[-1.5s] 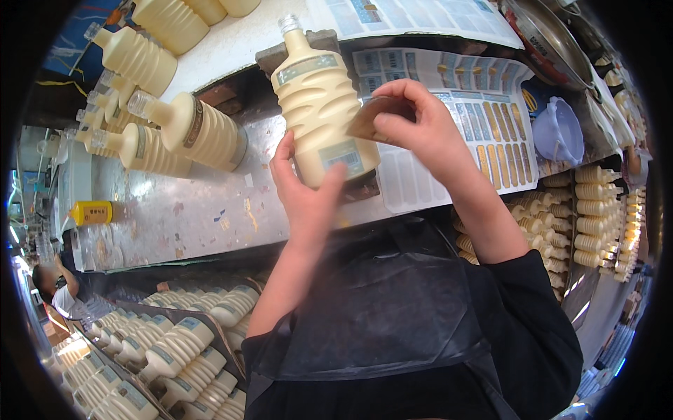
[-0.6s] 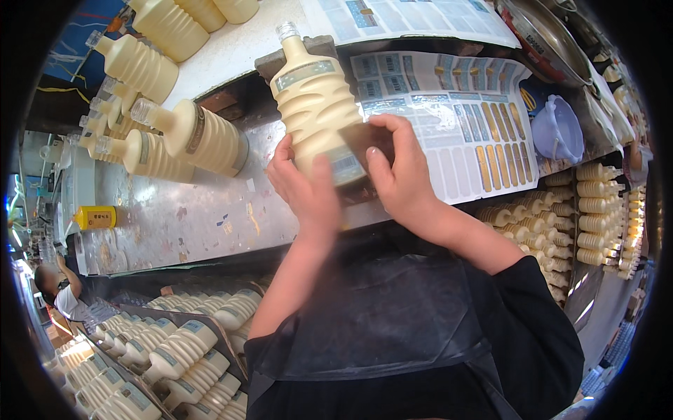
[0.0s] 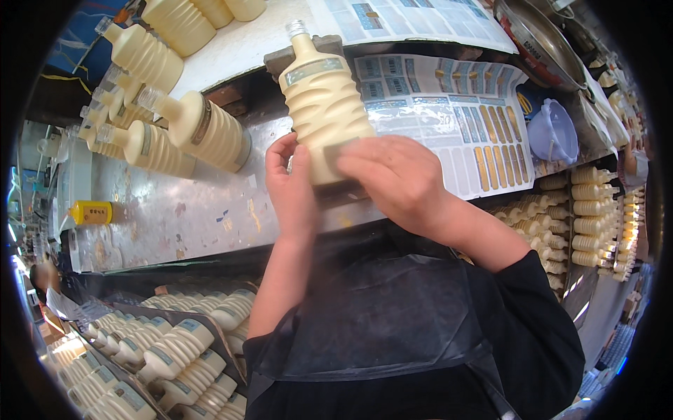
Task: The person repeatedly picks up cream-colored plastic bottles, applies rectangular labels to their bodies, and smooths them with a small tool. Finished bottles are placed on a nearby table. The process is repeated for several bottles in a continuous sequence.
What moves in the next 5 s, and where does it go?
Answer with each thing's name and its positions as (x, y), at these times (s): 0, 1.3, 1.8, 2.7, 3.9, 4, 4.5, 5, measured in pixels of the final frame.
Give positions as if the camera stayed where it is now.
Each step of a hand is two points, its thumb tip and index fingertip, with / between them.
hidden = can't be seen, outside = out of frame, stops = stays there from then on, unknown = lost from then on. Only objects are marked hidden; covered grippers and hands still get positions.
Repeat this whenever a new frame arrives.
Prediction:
cream ribbed bottle with blue labels: (324, 110) (325, 104) (326, 112) (329, 128) (134, 154) (133, 154) hidden hidden
flat brown scraper: (345, 157) (363, 154) (360, 153) (327, 128) (397, 123) (395, 123) (422, 125) (426, 125)
left hand: (300, 147)/(297, 136) (323, 148)/(293, 134) (279, 123)/(268, 108) (297, 61)/(304, 65) (116, 128)/(114, 135) (106, 128)/(101, 134) (122, 16)/(94, 34) (121, 30)/(111, 42)
right hand: (364, 182)/(348, 174) (369, 155)/(377, 129) (367, 156)/(370, 131) (356, 121)/(342, 103) (400, 107)/(394, 92) (397, 108)/(392, 94) (424, 111)/(419, 97) (429, 110)/(419, 98)

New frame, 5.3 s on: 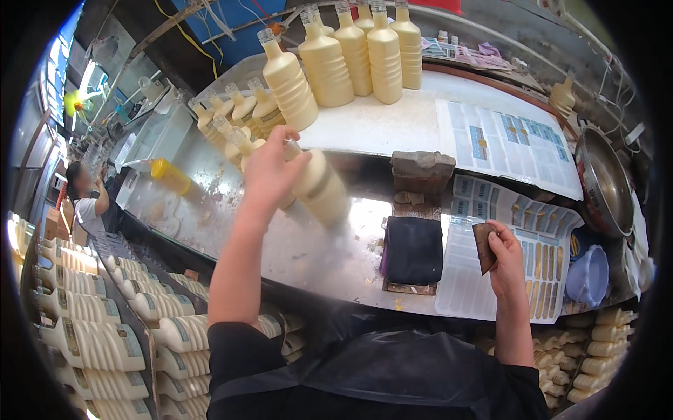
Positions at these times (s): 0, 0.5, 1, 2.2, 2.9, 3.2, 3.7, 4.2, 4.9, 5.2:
cream ribbed bottle with dark label band: (318, 187) (297, 178) stops
cream ribbed bottle: (289, 88) (289, 88) (293, 90) (418, 213) (410, 215) (409, 215) (412, 219) (411, 216) (409, 213) (415, 216)
flat brown scraper: (484, 247) (485, 251) (488, 249) (447, 275) (576, 222) (609, 199) hidden hidden (566, 281) (551, 278)
left hand: (308, 155)/(293, 139) (290, 136)/(273, 115) (281, 38)/(262, 37) (429, 233)/(394, 189) (414, 231)/(386, 187) (411, 233)/(385, 188) (412, 239)/(384, 193) (410, 233)/(384, 190) (410, 228)/(385, 191) (414, 233)/(389, 191)
right hand: (491, 234)/(486, 221) (492, 237)/(489, 226) (495, 236)/(491, 225) (440, 229)/(446, 207) (584, 190)/(580, 192) (613, 178)/(613, 176) (614, 182)/(612, 195) (606, 167)/(608, 181) (553, 240)/(554, 260) (532, 231)/(527, 244)

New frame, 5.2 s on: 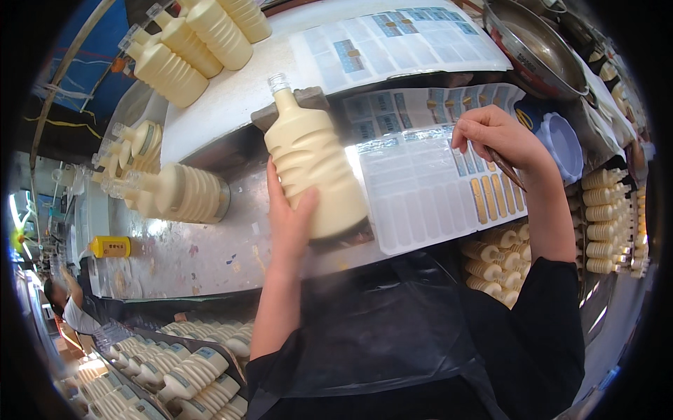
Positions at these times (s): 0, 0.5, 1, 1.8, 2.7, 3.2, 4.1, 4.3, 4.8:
flat brown scraper: (507, 170) (508, 201) (469, 217) (463, 240) (485, 263) (473, 256) (369, 156) (376, 152) (371, 155)
narrow blue label strip: (459, 160) (459, 160) (456, 155) (435, 199) (449, 208) (454, 213) (304, 135) (310, 134) (310, 133)
left hand: (314, 189)/(274, 157) (319, 188)/(279, 155) (303, 187)/(268, 162) (303, 183)/(272, 160) (302, 199)/(278, 170) (335, 213)/(333, 192) (274, 145)/(277, 149) (269, 139)/(271, 137) (276, 136)/(275, 132)
right hand: (457, 125)/(460, 141) (489, 162)/(490, 159) (462, 180)/(461, 173) (456, 209)/(445, 186) (481, 224)/(478, 235) (470, 219)/(466, 241) (328, 123)/(335, 131) (334, 118)/(340, 126) (331, 118)/(335, 125)

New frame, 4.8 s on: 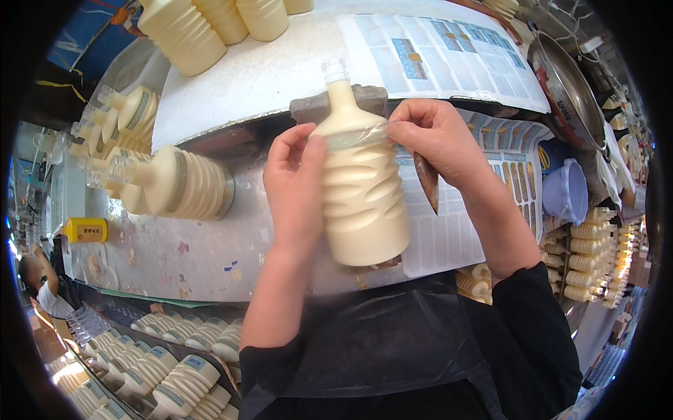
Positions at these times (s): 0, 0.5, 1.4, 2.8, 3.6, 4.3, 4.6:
flat brown scraper: (427, 181) (421, 182) (419, 180) (430, 197) (407, 194) (417, 200) (414, 202)
narrow blue label strip: (354, 138) (352, 140) (351, 141) (367, 139) (341, 144) (342, 146) (336, 147)
left hand: (320, 136)/(313, 127) (316, 136)/(311, 128) (305, 138)/(307, 127) (353, 175)/(319, 140) (317, 144)/(312, 132) (309, 147)/(306, 130) (299, 146)/(300, 132)
right hand: (390, 128)/(391, 136) (388, 129)/(391, 132) (380, 121)/(376, 121) (400, 144)/(384, 137) (368, 132)/(370, 127) (386, 132)/(369, 124) (384, 132)/(372, 125)

